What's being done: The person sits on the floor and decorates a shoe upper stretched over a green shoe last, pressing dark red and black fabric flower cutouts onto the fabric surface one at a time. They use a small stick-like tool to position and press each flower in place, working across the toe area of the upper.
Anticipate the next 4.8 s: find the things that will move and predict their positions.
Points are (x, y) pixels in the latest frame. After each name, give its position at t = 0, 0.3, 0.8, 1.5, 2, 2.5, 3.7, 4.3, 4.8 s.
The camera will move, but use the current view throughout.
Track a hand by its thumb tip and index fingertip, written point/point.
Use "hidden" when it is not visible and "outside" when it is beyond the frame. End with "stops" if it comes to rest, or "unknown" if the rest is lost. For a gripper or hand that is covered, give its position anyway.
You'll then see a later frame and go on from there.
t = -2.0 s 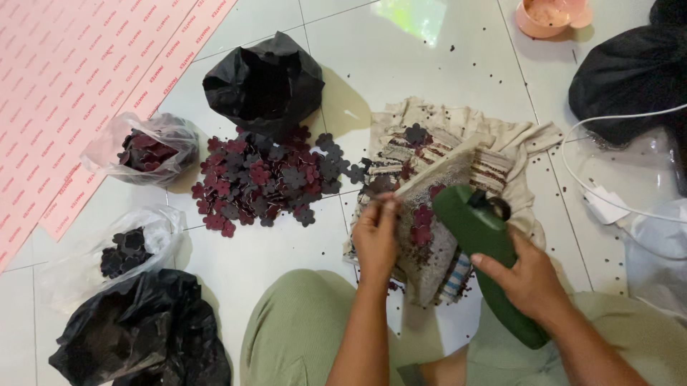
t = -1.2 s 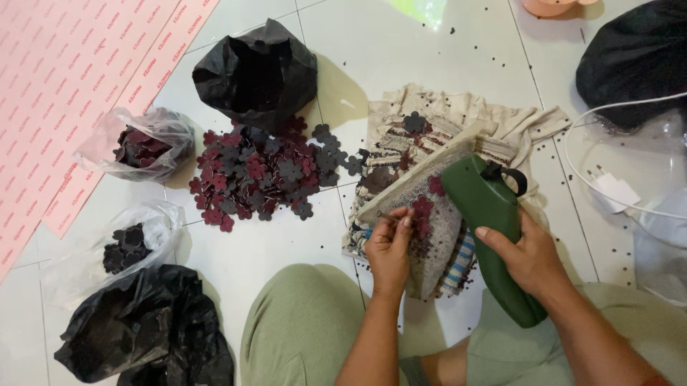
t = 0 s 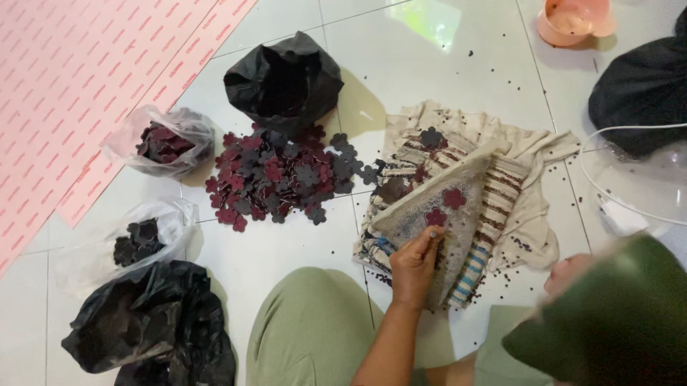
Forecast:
green shoe last: (612, 316) (472, 268) (479, 263) (492, 274) (504, 285) (522, 242) (527, 233) stops
thin metal punch tool: (433, 234) (432, 232) (431, 229) (430, 225) (367, 221) (414, 232) (428, 220) (427, 210) (442, 191)
left hand: (438, 238)/(439, 227) (435, 254)/(434, 249) (439, 243)/(436, 244) (436, 234)/(434, 226) (378, 215)/(385, 212) (416, 238)/(415, 226) (451, 231)/(430, 229) (440, 221)/(425, 214) (447, 210)/(440, 197)
right hand: (512, 308)/(548, 248) (463, 293)/(480, 229) (467, 298)/(485, 235) (482, 279)/(498, 233) (488, 284)/(500, 254) (526, 232)/(518, 230) (534, 216)/(523, 215) stops

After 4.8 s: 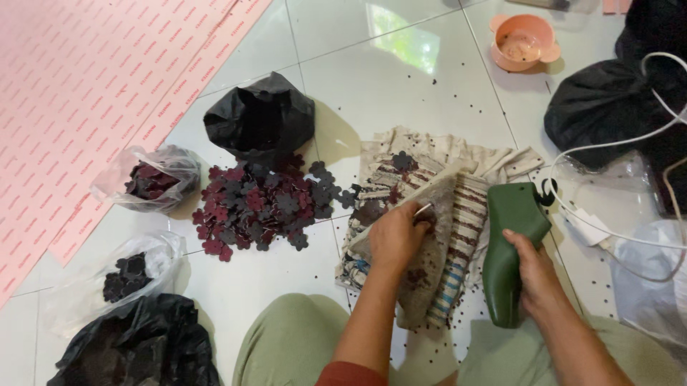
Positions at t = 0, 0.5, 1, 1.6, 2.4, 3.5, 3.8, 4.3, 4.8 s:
thin metal punch tool: (422, 209) (411, 182) (400, 157) (396, 219) (382, 165) (391, 193) (381, 221) (383, 222) (390, 221)
red flower cutout with black back: (403, 161) (403, 161) (404, 162) (403, 225) stops
left hand: (428, 227)/(421, 215) (309, 183)/(308, 181) (410, 169)/(401, 157) (407, 239)/(392, 231) (390, 170)/(384, 165) (400, 195)/(402, 191) (377, 218)/(376, 211) (388, 221)/(382, 218) (398, 222)/(396, 219)
right hand: (511, 233)/(508, 229) (507, 233)/(504, 233) (506, 238)/(511, 234) (504, 240)/(510, 233) stops

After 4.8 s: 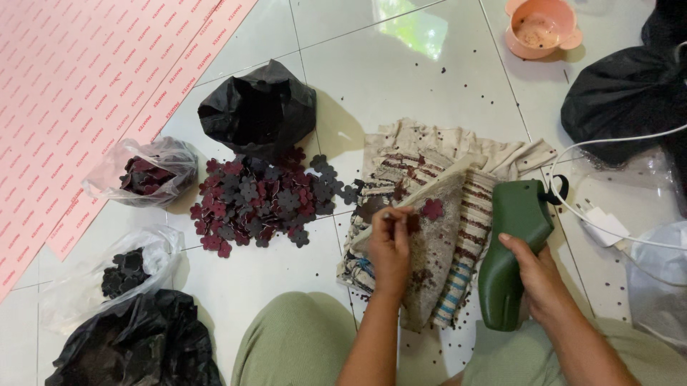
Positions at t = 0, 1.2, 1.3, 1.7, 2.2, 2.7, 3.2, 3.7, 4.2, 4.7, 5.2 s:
green shoe last: (513, 249) (469, 262) (536, 270) (464, 267) (474, 275) (501, 259) (496, 262) (497, 258) (609, 309) (513, 258) (498, 260)
thin metal punch tool: (394, 217) hidden hidden hidden (386, 208) (414, 203) (417, 208) hidden hidden hidden (434, 204)
left hand: (402, 218)/(400, 214) (422, 228)/(422, 211) (423, 225)/(425, 211) (421, 227)/(419, 215) (394, 214)/(398, 207) (424, 206)/(427, 200) (424, 209)/(427, 204) (442, 219)/(441, 207) (443, 214)/(444, 204) (443, 215)/(443, 201) (439, 208)/(440, 200)
right hand: (507, 238)/(516, 232) (458, 285)/(486, 228) (475, 281)/(499, 232) (457, 278)/(476, 235) (463, 291)/(483, 239) (494, 256)/(507, 234) (487, 261)/(501, 238) (452, 271)/(481, 200) (493, 288)/(537, 228) (494, 285)/(530, 221) (485, 263)/(522, 213)

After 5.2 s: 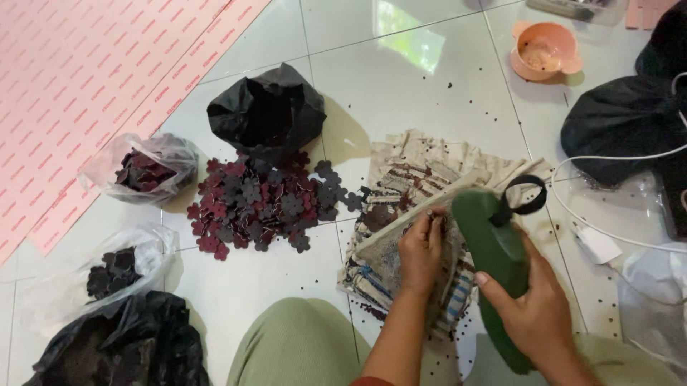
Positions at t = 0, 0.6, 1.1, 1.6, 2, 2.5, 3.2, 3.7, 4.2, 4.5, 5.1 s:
green shoe last: (497, 273) (498, 274) (491, 262) (488, 266) (501, 263) (454, 277) (477, 282) (490, 280) (488, 244) (487, 244) (495, 239)
thin metal punch tool: (434, 216) (373, 215) (390, 225) (391, 227) (410, 230) (410, 228) (410, 226) (403, 226) (395, 227) (413, 220) (373, 225)
red flower cutout with black back: (412, 233) (412, 233) (412, 233) (412, 233) (412, 233) (412, 233) (412, 233) (412, 233) (410, 233) (425, 226) (388, 216)
dark red flower cutout: (440, 222) (440, 222) (440, 222) (440, 222) (440, 222) (440, 222) (440, 222) (440, 222) (440, 222) (437, 227) (393, 216)
left hand: (438, 220)/(440, 211) (371, 207)/(374, 197) (395, 227)/(395, 217) (398, 227)/(400, 218) (415, 232)/(413, 220) (415, 244)/(419, 235) (416, 231)/(418, 221) (384, 224)/(383, 214) (402, 232)/(397, 226) (419, 231)/(414, 223) (385, 222)/(379, 216)
right hand: (484, 276)/(522, 228) (493, 268)/(499, 247) (484, 261)/(488, 243) (482, 264)/(487, 245) (492, 293)/(526, 241) (442, 300)/(472, 245) (465, 289)/(492, 235) (481, 276)/(492, 256) (481, 244)/(488, 227) (479, 243)/(488, 223) (488, 235)/(498, 221)

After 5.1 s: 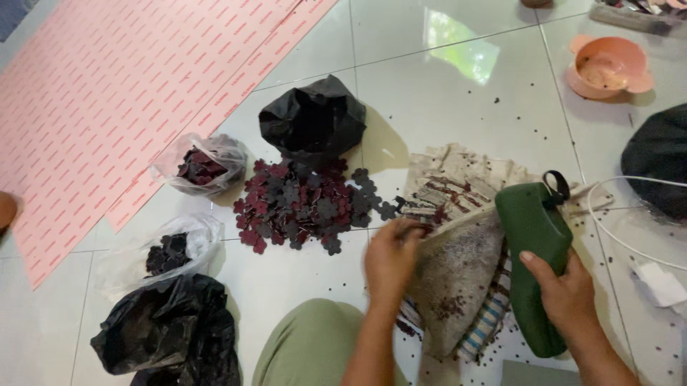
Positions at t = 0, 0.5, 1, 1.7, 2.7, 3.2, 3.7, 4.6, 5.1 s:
green shoe last: (536, 263) (540, 262) (540, 265) (540, 278) (531, 273) (517, 261) (516, 260) (515, 258) (521, 253)
thin metal punch tool: (404, 235) (313, 147) hidden hidden (322, 129) (405, 213) (444, 187) (399, 210) (410, 242)
handful of red and black flower cutouts: hidden hidden hidden hidden hidden (424, 215) (449, 194) (431, 188) (431, 188)
dark red flower cutout: hidden hidden hidden hidden hidden hidden hidden (422, 221) (445, 233)
left hand: (417, 233)/(411, 226) (317, 144)/(319, 140) (321, 126)/(318, 130) (322, 129)/(315, 131) (318, 134)/(317, 138) (411, 223)/(412, 210) (447, 221)/(447, 191) (411, 210)/(404, 206) (423, 251)/(416, 240)
right hand: (527, 257)/(541, 245) (529, 257)/(546, 243) (525, 268)/(553, 239) (527, 290)/(555, 258) (518, 278)/(539, 258) (505, 259)/(524, 236) (502, 258)/(525, 231) (498, 258)/(524, 227) (506, 254)/(528, 234)

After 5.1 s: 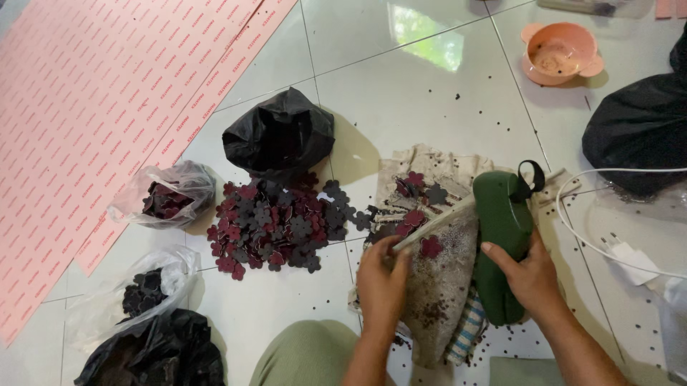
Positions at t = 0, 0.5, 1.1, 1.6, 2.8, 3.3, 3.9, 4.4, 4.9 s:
green shoe last: (502, 243) (496, 228) (526, 227) (528, 227) hidden hidden (536, 269) (518, 205) (513, 212)
thin metal punch tool: (393, 247) hidden hidden hidden hidden hidden hidden (402, 262) (402, 262)
triangular gray cutting board: (433, 273) (423, 258) (429, 253) (439, 263) hidden hidden (444, 280) stops
folded striped beige cloth: (454, 233) (448, 223) (447, 220) (451, 235) stops
left hand: (406, 255)/(399, 243) (387, 255)/(368, 242) (387, 255)/(371, 249) (422, 268)/(419, 261) (390, 255)/(394, 237) unknown
right hand: (488, 246)/(508, 223) (479, 232)/(503, 210) (509, 220)/(544, 192) (507, 226)/(550, 192) unknown

